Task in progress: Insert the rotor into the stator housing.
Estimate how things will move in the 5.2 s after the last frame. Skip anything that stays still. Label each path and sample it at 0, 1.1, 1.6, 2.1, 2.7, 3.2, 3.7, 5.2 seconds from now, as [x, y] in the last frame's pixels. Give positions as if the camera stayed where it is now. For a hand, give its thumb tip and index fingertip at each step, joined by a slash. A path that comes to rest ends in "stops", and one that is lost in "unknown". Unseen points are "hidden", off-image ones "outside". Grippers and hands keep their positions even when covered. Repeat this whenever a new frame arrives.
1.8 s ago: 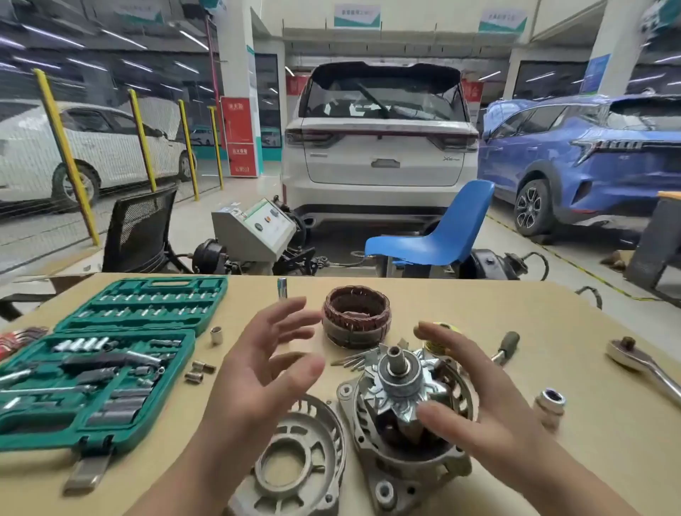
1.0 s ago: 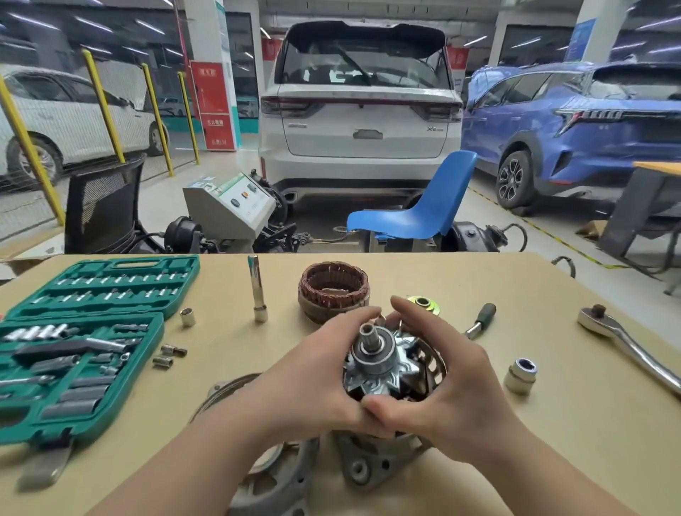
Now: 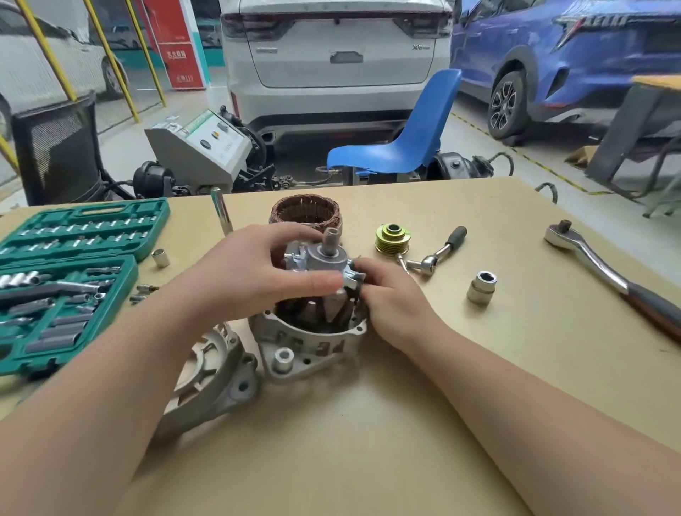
claw-pole rotor with steel shaft: [321, 279] [335, 291] [337, 292] [329, 284] [315, 268] [323, 271] [330, 271] [314, 272]
slotted aluminium stator housing: [309, 340] [318, 344] [317, 344] [316, 339] [299, 319] [307, 325] [316, 325] [303, 325]
copper stator coil ring: [305, 214] [305, 214] [305, 214] [305, 214] [305, 214] [305, 214] [305, 214] [304, 228]
spoked aluminium front end cover: [202, 378] [202, 378] [202, 378] [202, 378] [174, 379] [203, 332] [179, 308] [179, 308]
left hand: [344, 280]/[332, 241] [358, 281]/[344, 253] [358, 253]/[358, 240] [335, 235]/[331, 225] [190, 416]/[175, 318] [216, 377]/[205, 270] [299, 277]/[293, 231] [292, 280]/[276, 233]
right hand: [360, 290]/[334, 276] [370, 294]/[334, 271] [372, 298]/[336, 278] [372, 294]/[341, 277] [320, 294]/[330, 236] [333, 278]/[345, 237] [354, 278]/[350, 233] [285, 241]/[274, 198]

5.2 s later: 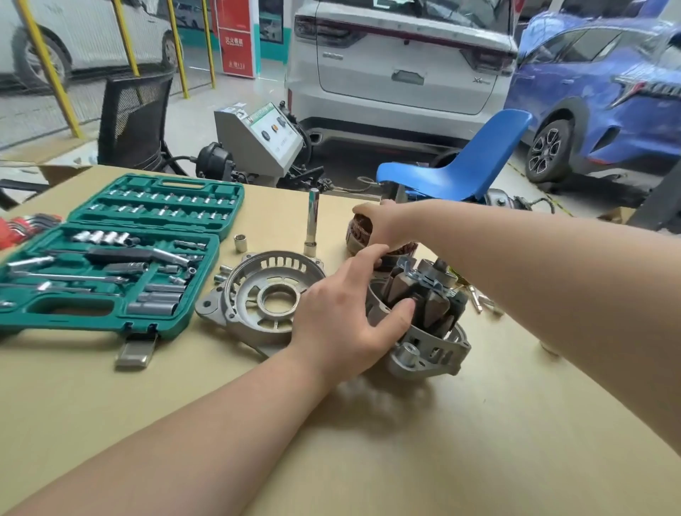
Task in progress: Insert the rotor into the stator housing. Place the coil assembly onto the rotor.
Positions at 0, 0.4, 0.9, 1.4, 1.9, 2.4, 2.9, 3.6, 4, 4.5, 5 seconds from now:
claw-pole rotor with steel shaft: [426, 295] [425, 288] [425, 290] [425, 293] [442, 298] [443, 301] [434, 298] [459, 280] [454, 282] [448, 287] [448, 290]
slotted aluminium stator housing: [420, 346] [424, 344] [423, 348] [427, 350] [430, 347] [434, 354] [432, 357] [427, 353] [426, 358] stops
copper stator coil ring: [376, 240] [381, 238] [380, 239] [420, 205] [512, 256] [534, 262] [483, 291] [449, 282] [438, 297] [429, 300] [425, 303]
left hand: [408, 299]/[388, 248] [408, 301]/[390, 247] [412, 304]/[390, 248] [431, 322]/[393, 242] [431, 328]/[396, 240] [431, 334]/[403, 248] [442, 345]/[402, 241] [434, 335]/[394, 235] [433, 337]/[395, 239] [434, 339]/[398, 250] [435, 335]/[396, 249]
right hand: [361, 251]/[354, 207] [351, 249]/[352, 206] [362, 252]/[352, 209] [409, 209]/[411, 153] [559, 239]/[508, 233] [576, 246]/[535, 218] [512, 297]/[510, 218] [464, 287]/[452, 205] [446, 299]/[440, 222] [427, 313]/[452, 218] [453, 346]/[452, 241]

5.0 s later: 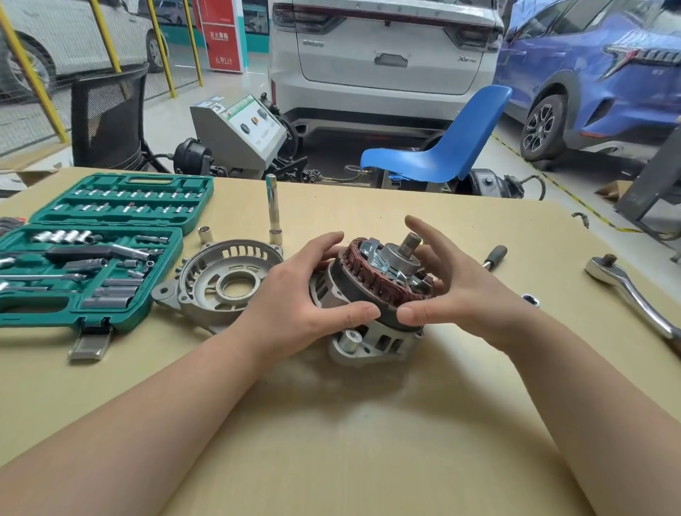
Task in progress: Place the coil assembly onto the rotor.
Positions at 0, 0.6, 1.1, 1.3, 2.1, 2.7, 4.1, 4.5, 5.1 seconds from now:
claw-pole rotor with steel shaft: [392, 266] [401, 269] [400, 265] [397, 263] [402, 261] [406, 264] [397, 262] [402, 266] [399, 261]
slotted aluminium stator housing: [370, 336] [381, 339] [380, 337] [377, 333] [384, 335] [401, 336] [380, 327] [382, 332] [377, 327]
copper stator coil ring: [381, 282] [388, 285] [385, 283] [385, 279] [388, 280] [405, 286] [389, 284] stops
spoked aluminium front end cover: [232, 283] [232, 283] [232, 283] [232, 283] [232, 283] [232, 283] [237, 273] [250, 261] [236, 214]
left hand: [374, 310]/[344, 229] [375, 318]/[346, 232] [377, 318]/[345, 231] [378, 317]/[344, 231] [378, 320]/[349, 240] [382, 318]/[358, 243] [283, 305]/[274, 297] [266, 282]/[261, 287] [188, 191]/[214, 186]
right hand: [397, 320]/[402, 218] [399, 309]/[406, 216] [401, 312]/[405, 221] [397, 308]/[407, 214] [389, 304]/[401, 216] [410, 251]/[400, 242] [420, 240]/[409, 250] [416, 245]/[406, 252] [415, 245]/[406, 247]

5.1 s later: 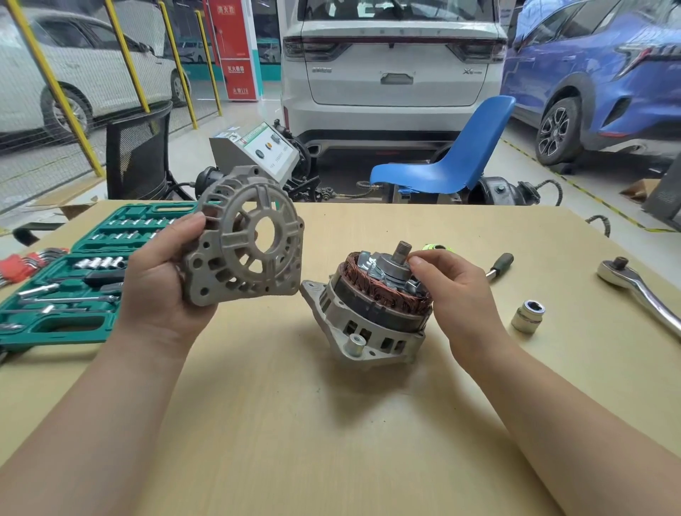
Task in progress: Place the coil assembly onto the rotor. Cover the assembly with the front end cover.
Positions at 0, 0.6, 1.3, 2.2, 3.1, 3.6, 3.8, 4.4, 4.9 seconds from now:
claw-pole rotor with steel shaft: [389, 272] [403, 257] [403, 257] [403, 257] [403, 257] [405, 244] [401, 246] [396, 256] [397, 257]
slotted aluminium stator housing: [368, 333] [375, 324] [375, 324] [375, 324] [375, 324] [381, 326] [377, 327] [367, 339] [368, 342]
copper stator coil ring: [381, 295] [388, 292] [388, 292] [388, 292] [388, 292] [384, 302] [381, 305] [377, 313] [376, 314]
spoked aluminium front end cover: [247, 236] [250, 233] [384, 229] [390, 249] [388, 265] [384, 263] [385, 266] stops
left hand: [204, 219]/[225, 213] [195, 214]/[216, 204] [349, 165]/[372, 180] [352, 191]/[369, 220] [344, 201]/[362, 242] [352, 245]/[322, 216] [347, 246]/[341, 218] [340, 238]/[345, 238] [333, 238]/[354, 234]
right hand: [414, 257]/[404, 259] [415, 255]/[413, 238] [357, 317]/[405, 217] [383, 279]/[406, 234] [433, 248]/[407, 244] [430, 240]/[400, 241] [431, 239]/[397, 241] [428, 250]/[400, 246] [424, 250]/[400, 248]

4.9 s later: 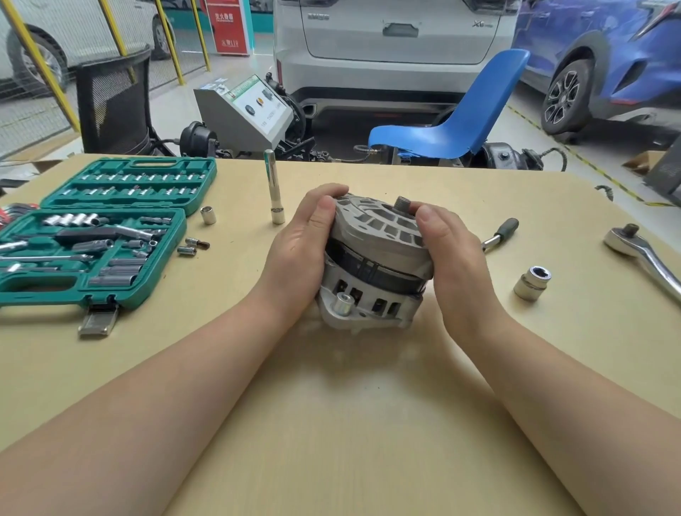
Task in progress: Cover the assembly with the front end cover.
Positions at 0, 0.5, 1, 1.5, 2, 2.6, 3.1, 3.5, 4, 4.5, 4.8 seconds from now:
claw-pole rotor with steel shaft: [401, 206] [408, 207] [407, 209] [404, 206] [398, 203] [398, 204] [373, 214] [354, 227] [354, 239] [334, 242] [323, 243]
slotted aluminium stator housing: [366, 302] [373, 304] [371, 304] [366, 301] [362, 300] [363, 300] [354, 315] [350, 337] [355, 333] [342, 337] [337, 352]
copper stator coil ring: [375, 273] [384, 277] [381, 278] [375, 272] [371, 270] [370, 271] [365, 296] [364, 320] [348, 305] [328, 311] [337, 336]
spoked aluminium front end cover: [383, 228] [392, 231] [392, 233] [386, 232] [384, 231] [383, 231] [359, 238] [347, 251] [349, 262] [335, 264] [328, 265]
left hand: [328, 192]/[350, 188] [332, 200]/[356, 204] [338, 201]/[360, 204] [316, 197]/[331, 180] [316, 192]/[333, 189] [316, 192]/[333, 189] [297, 190]/[302, 205] [280, 215]/[297, 206] [278, 217]/[298, 209] [271, 214]/[280, 214] [276, 217]/[300, 212]
right hand: [429, 206]/[401, 206] [441, 224]/[413, 207] [441, 227]/[413, 206] [435, 223]/[408, 206] [432, 221]/[408, 208] [433, 221]/[409, 208] [416, 219]/[393, 202] [406, 231]/[399, 207] [346, 405]/[360, 389] [327, 384]/[342, 377] [423, 307]/[413, 315]

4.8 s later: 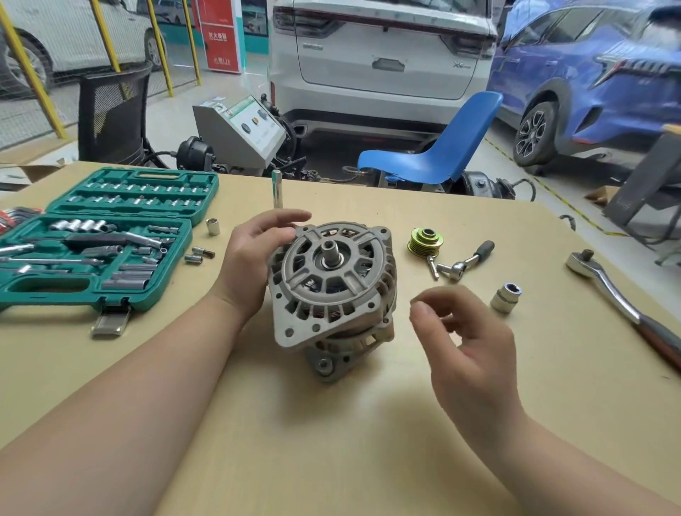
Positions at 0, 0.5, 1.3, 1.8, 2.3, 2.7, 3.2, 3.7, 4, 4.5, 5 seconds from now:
slotted aluminium stator housing: [340, 351] [329, 351] [334, 348] [334, 348] [334, 348] [334, 348] [334, 348] [328, 349] [346, 337] [341, 334] [339, 338]
copper stator coil ring: [349, 332] [342, 323] [330, 307] [330, 307] [330, 307] [330, 307] [330, 307] [345, 309] [339, 305] hidden hidden
spoked aluminium front end cover: [331, 276] [328, 276] [327, 246] [331, 273] [331, 275] [332, 274] [332, 275] [326, 277] [336, 269] [336, 272] [338, 276]
left hand: [288, 231]/[307, 228] [304, 231]/[318, 233] [300, 208]/[334, 213] [318, 232]/[330, 227] [317, 216]/[337, 222] [311, 215]/[333, 225] [323, 221]/[336, 224] [331, 222]/[344, 221] [312, 220]/[321, 227] [339, 209]/[346, 244] [337, 207]/[325, 233]
right hand: [419, 310]/[410, 317] [362, 266]/[375, 228] [367, 220]/[362, 181] [376, 244]/[361, 215] [382, 248]/[364, 221] [384, 247]/[364, 222] [388, 249]/[370, 222] [386, 258]/[379, 231] [385, 237]/[363, 220] [368, 223]/[357, 205] [364, 225]/[354, 209]

